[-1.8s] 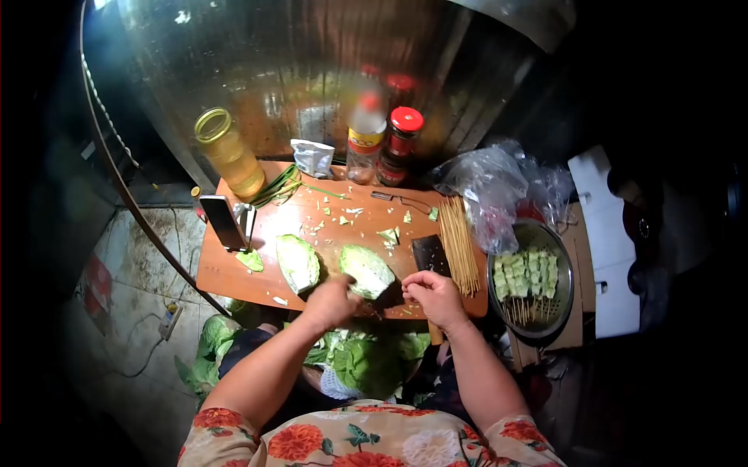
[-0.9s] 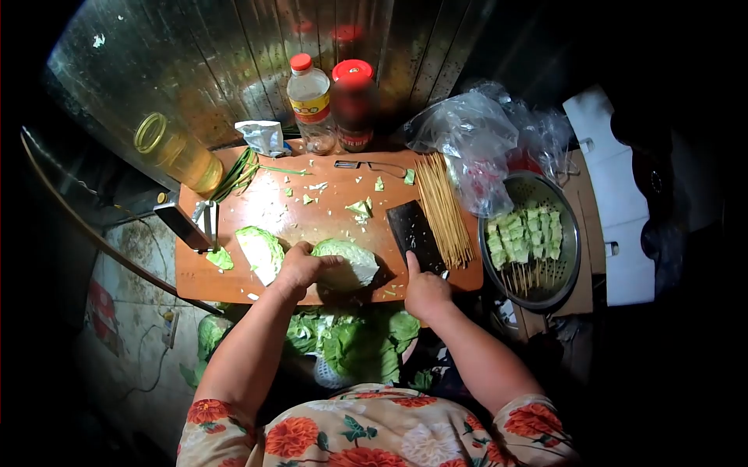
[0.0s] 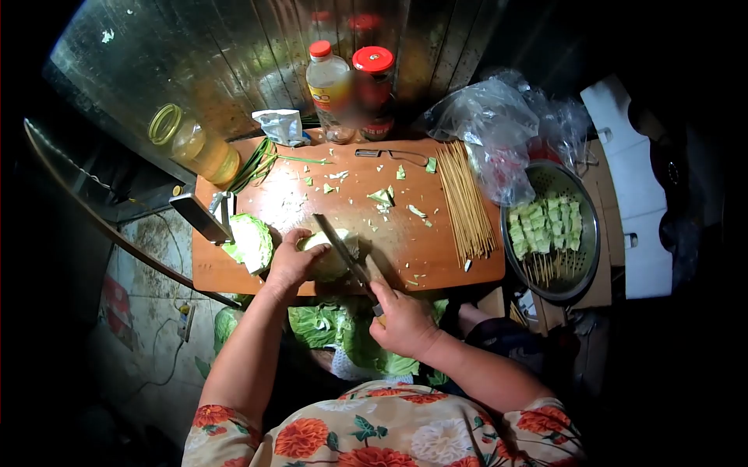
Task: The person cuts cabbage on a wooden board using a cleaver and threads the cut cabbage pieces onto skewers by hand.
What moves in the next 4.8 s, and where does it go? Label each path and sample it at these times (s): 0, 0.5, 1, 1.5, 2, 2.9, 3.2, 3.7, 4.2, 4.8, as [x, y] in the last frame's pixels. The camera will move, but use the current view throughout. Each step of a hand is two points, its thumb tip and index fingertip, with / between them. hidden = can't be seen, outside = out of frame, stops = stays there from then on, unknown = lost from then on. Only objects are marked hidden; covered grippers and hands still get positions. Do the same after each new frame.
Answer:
cleaver with wooden handle: [344, 253] [342, 258] [347, 250] [349, 238] [413, 201] [416, 217] stops
cabbage wedge: [327, 255] [335, 259] [341, 257] [345, 248] [318, 238] [326, 255] [334, 262] stops
left hand: [326, 247]/[311, 237] [327, 255]/[312, 245] [337, 253]/[315, 240] [347, 251]/[322, 240] [307, 239]/[287, 231] [305, 250]/[296, 228] [318, 270]/[302, 252] [333, 278]/[324, 257] stops
right hand: [377, 319]/[376, 282] [380, 328]/[377, 293] [387, 306]/[383, 280] [382, 286]/[381, 266] [427, 259]/[435, 223] [363, 258]/[358, 242] [375, 296]/[376, 295] [344, 281]/[341, 254] stops

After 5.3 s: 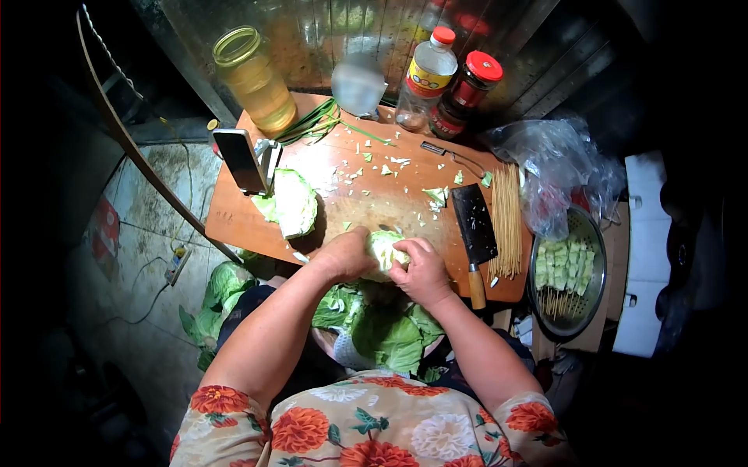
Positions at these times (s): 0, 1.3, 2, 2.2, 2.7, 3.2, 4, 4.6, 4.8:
cleaver with wooden handle: [473, 228] [473, 228] [473, 228] [478, 226] [456, 237] [430, 249] [439, 238] [425, 249] [423, 251]
cabbage wedge: [383, 251] [386, 240] [344, 203] stops
small pale cabbage heart piece: hidden [441, 235] [402, 258] [404, 257] [407, 252] [403, 248] [412, 251] [399, 247] [402, 246]
left hand: [372, 263]/[363, 243] [379, 235]/[357, 223] [390, 261]/[384, 236] [404, 265]/[394, 240] [413, 259]/[392, 246] [412, 258]/[391, 244] [410, 264]/[402, 240] [396, 239]/[388, 228] [404, 237]/[393, 227]
right hand: [396, 261]/[400, 246] [448, 231]/[442, 220] [449, 266]/[450, 242] [473, 278]/[484, 253] [445, 294]/[449, 291] [425, 308]/[426, 299] [422, 286]/[429, 288] [429, 304]/[436, 284] [433, 305]/[438, 285]

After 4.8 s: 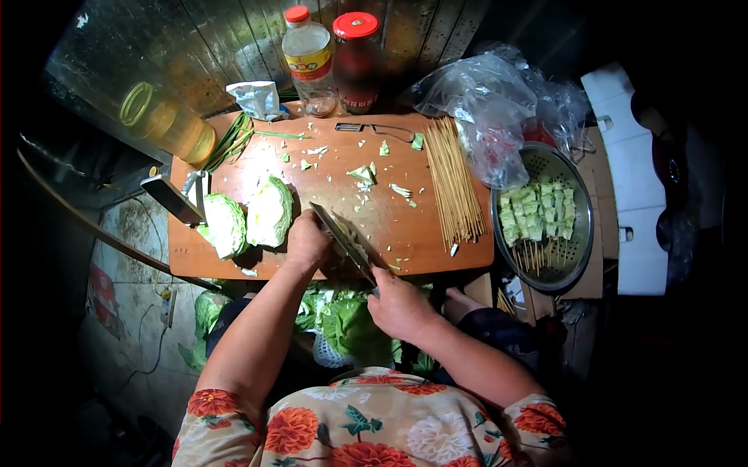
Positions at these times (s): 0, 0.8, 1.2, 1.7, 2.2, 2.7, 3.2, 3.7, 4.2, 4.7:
cleaver with wooden handle: [341, 241] [367, 221] [344, 229] [341, 228] [324, 233] [324, 232] [361, 208] [357, 210] [332, 254] [351, 224]
cabbage wedge: [269, 211] [269, 211] [269, 211] [269, 211] [269, 211] [269, 211] [269, 211] [279, 207] [283, 215] [308, 223]
small pale cabbage heart piece: [337, 237] [331, 221] [331, 223] [329, 225] [324, 228] hidden hidden hidden hidden hidden
left hand: [335, 228]/[323, 220] [322, 221]/[318, 220] [327, 223]/[319, 225] [325, 222]/[318, 225] [320, 229]/[317, 229] [317, 225]/[314, 233] [304, 212]/[299, 207] [284, 223]/[277, 196] [281, 212]/[265, 189] [300, 220]/[295, 200]
right hand: [373, 294]/[378, 270] [370, 279]/[380, 276] [366, 291]/[374, 278] [363, 280]/[371, 266] [361, 293]/[367, 279] [360, 283]/[365, 266] [386, 258]/[392, 251] [387, 261]/[394, 253] [379, 304]/[381, 283] [383, 292]/[386, 272]

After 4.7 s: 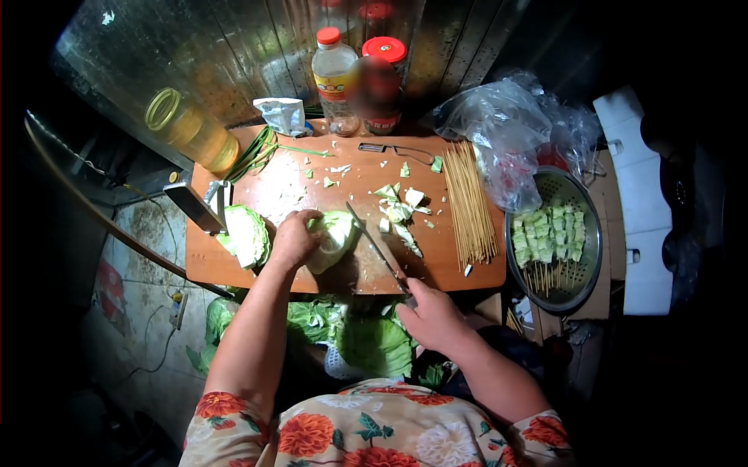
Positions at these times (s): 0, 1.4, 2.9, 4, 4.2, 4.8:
cleaver with wooden handle: [375, 243] [373, 218] [338, 218] [353, 222] [350, 223] [344, 229]
cabbage wedge: [331, 239] [332, 229] [296, 224] stops
left hand: [321, 236]/[318, 215] [327, 227]/[318, 213] [312, 217]/[313, 197] [336, 225]/[327, 217] [336, 224]/[326, 218] [329, 223]/[324, 224]
right hand: [401, 308]/[404, 289] [392, 263]/[399, 260] [363, 268]/[373, 260] [383, 280]/[392, 273] [382, 276]/[388, 268] [372, 283]/[381, 274]

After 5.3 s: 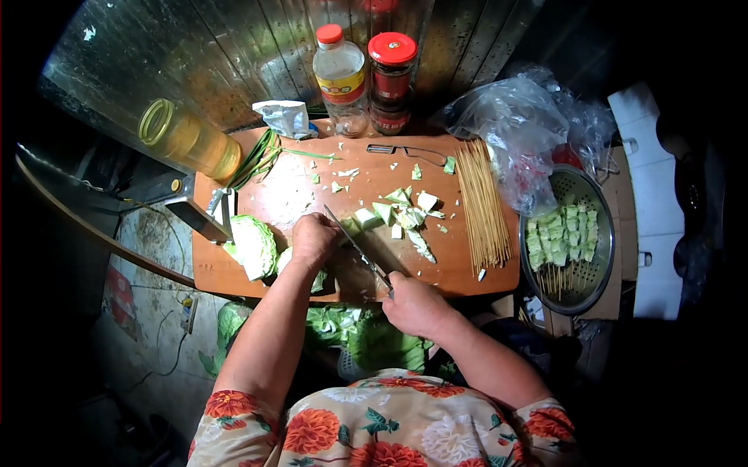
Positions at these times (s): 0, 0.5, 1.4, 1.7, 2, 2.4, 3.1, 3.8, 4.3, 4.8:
cleaver with wooden handle: [355, 245] [348, 239] [356, 230] [349, 246] [332, 267] [333, 261] [332, 275] [315, 249] [353, 225] [358, 264]
cabbage wedge: [294, 266] [294, 266] [294, 266] [305, 272] [308, 277] [321, 262] [319, 267] [307, 276] [293, 302] [293, 302]
left hand: [339, 232]/[332, 233] [337, 229]/[331, 230] [368, 308]/[372, 296] [299, 261]/[303, 240] [304, 267]/[299, 243] [318, 250]/[310, 238] [312, 253]/[303, 247] [317, 260]/[304, 246] [325, 251]/[332, 241] [344, 265]/[336, 250]
right hand: [388, 298]/[398, 291] [381, 288]/[389, 279] [379, 283]/[388, 276] [375, 302]/[384, 292] [366, 321]/[374, 307] [368, 317]/[376, 300] [368, 327]/[373, 304] [350, 295]/[355, 286] [368, 291]/[378, 283] [387, 325]/[396, 308]

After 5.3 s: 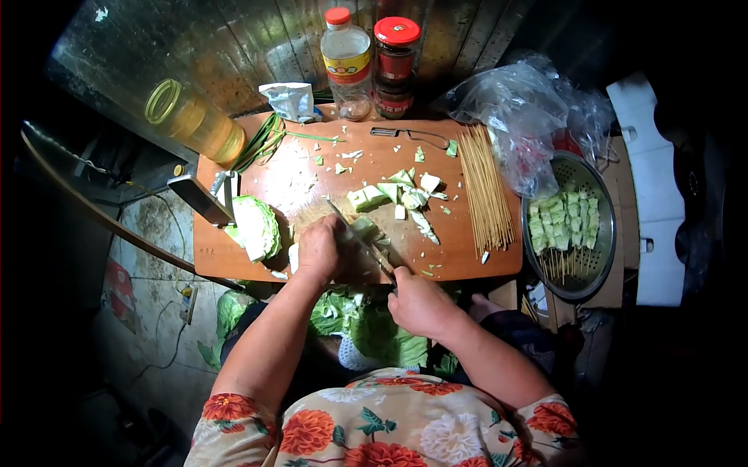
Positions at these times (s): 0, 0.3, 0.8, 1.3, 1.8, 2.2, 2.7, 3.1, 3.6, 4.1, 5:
cleaver with wooden handle: [358, 237] [356, 233] [364, 229] [349, 242] [344, 236] [347, 231] [349, 227] [338, 242] [322, 271] [319, 270] [312, 254]
cabbage wedge: [296, 258] [296, 258] [296, 258] [296, 258] [296, 258] [296, 258] [296, 258] [308, 263] [318, 270] [313, 268] [302, 265]
left hand: [349, 241]/[339, 227] [350, 242]/[339, 227] [343, 224]/[325, 218] [332, 238]/[326, 227] [333, 236]/[326, 232] [332, 232]/[325, 217] [323, 219]/[320, 206] [305, 254]/[303, 234] [311, 255]/[302, 255] stops
right hand: [391, 294]/[401, 282] [387, 285]/[395, 275] [393, 279]/[401, 270] [382, 297]/[390, 283] [385, 282]/[391, 272] [373, 279]/[384, 272] [372, 283]/[381, 278] [368, 302]/[377, 290] [361, 329]/[365, 308] [363, 323]/[370, 310] [351, 314]/[358, 297]

